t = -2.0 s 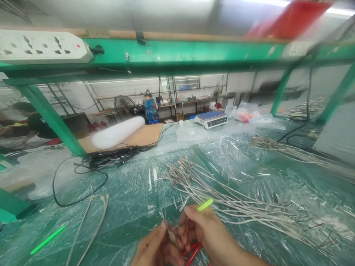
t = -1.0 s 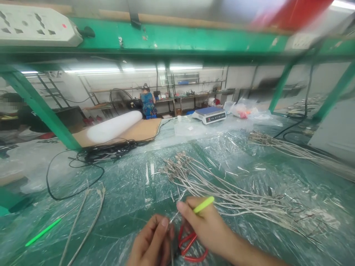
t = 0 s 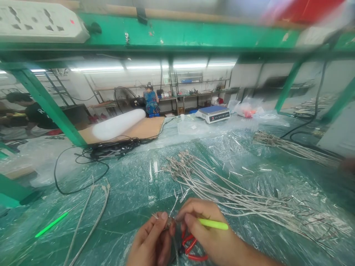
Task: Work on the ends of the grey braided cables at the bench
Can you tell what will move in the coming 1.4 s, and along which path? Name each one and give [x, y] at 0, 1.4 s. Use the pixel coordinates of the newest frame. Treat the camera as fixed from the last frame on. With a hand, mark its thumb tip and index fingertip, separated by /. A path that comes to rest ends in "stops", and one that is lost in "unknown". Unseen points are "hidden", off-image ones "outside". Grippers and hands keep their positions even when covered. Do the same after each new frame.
yellow-green handled pick tool: [210, 223] [211, 205]
right hand: [186, 218]/[176, 226] [190, 210]/[184, 216]

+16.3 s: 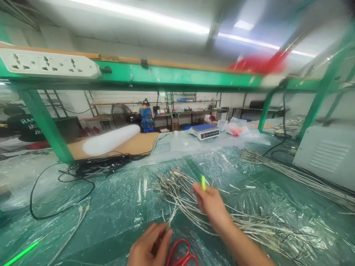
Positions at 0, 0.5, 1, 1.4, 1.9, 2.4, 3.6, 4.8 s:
yellow-green handled pick tool: [204, 185] [191, 199] [205, 196] [191, 237] [189, 243] [188, 250] stops
grey braided cable: hidden hidden [162, 254] [158, 247] [160, 249] [159, 248] [162, 246] [160, 245]
right hand: [193, 182]/[193, 196] [178, 204]/[183, 214] [195, 192]/[187, 198] [177, 228]/[171, 229] [176, 227]/[166, 223] [173, 236]/[162, 236] [173, 233]/[163, 232] [176, 230]/[165, 231]

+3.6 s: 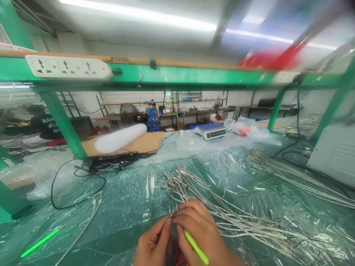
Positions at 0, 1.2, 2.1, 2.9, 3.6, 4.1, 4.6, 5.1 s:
yellow-green handled pick tool: [195, 246] [197, 248] [201, 230] [201, 244] [195, 249] [194, 252] [190, 254] [190, 249]
left hand: [175, 221]/[179, 222] [174, 223]/[176, 216] [174, 223]/[175, 217] [171, 220]/[175, 221] [167, 219]/[173, 212] [169, 218]/[169, 220] [173, 219]/[171, 218] [176, 222]/[175, 222]
right hand: [181, 229]/[171, 228] [184, 227]/[174, 226] [189, 217]/[181, 216] [186, 227]/[177, 226] [182, 234]/[173, 226] [183, 238]/[170, 229] [180, 244]/[165, 234] [179, 237]/[167, 227]

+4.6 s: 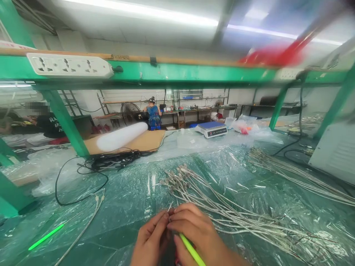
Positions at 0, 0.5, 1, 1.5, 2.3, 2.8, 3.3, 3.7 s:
yellow-green handled pick tool: [191, 248] [191, 244] [192, 244] [196, 244] [199, 250] [201, 242] [204, 220] [199, 246]
left hand: [174, 215]/[172, 214] [177, 218]/[176, 218] [173, 214]/[174, 219] [175, 216]/[176, 222] [177, 217]/[179, 227] [175, 218]/[177, 232] [174, 217]/[179, 222] [175, 219]/[178, 228]
right hand: [180, 239]/[166, 229] [180, 232]/[168, 223] [180, 231]/[168, 226] [185, 229]/[174, 228] [185, 232]/[175, 232] [188, 226]/[180, 224] [194, 209]/[186, 202] [185, 231]/[175, 234]

